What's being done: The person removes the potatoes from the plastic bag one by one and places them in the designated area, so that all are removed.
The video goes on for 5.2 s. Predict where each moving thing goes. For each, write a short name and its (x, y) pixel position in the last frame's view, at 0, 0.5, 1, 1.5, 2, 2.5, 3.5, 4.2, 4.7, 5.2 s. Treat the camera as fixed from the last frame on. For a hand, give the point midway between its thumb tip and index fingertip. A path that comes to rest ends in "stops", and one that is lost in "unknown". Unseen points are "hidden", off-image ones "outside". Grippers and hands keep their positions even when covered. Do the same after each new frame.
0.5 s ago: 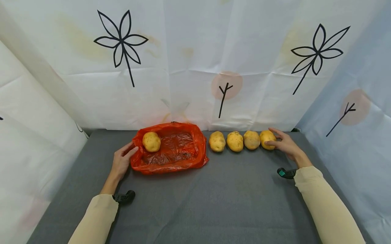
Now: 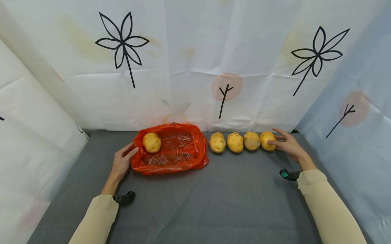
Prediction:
right hand: (270, 134) (273, 134) (260, 135) (241, 136) (219, 137) (194, 136) (160, 136) (149, 138) (147, 139) (150, 141)

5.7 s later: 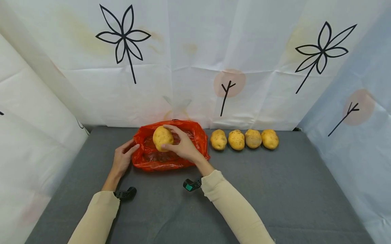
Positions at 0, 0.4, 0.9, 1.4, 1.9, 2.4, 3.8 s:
yellow potato: (163, 139) (180, 137) (206, 139) (224, 137) (239, 136) (262, 133) (285, 141)
right hand: (160, 136) (179, 136) (205, 138) (224, 136) (241, 134) (265, 131) (287, 134)

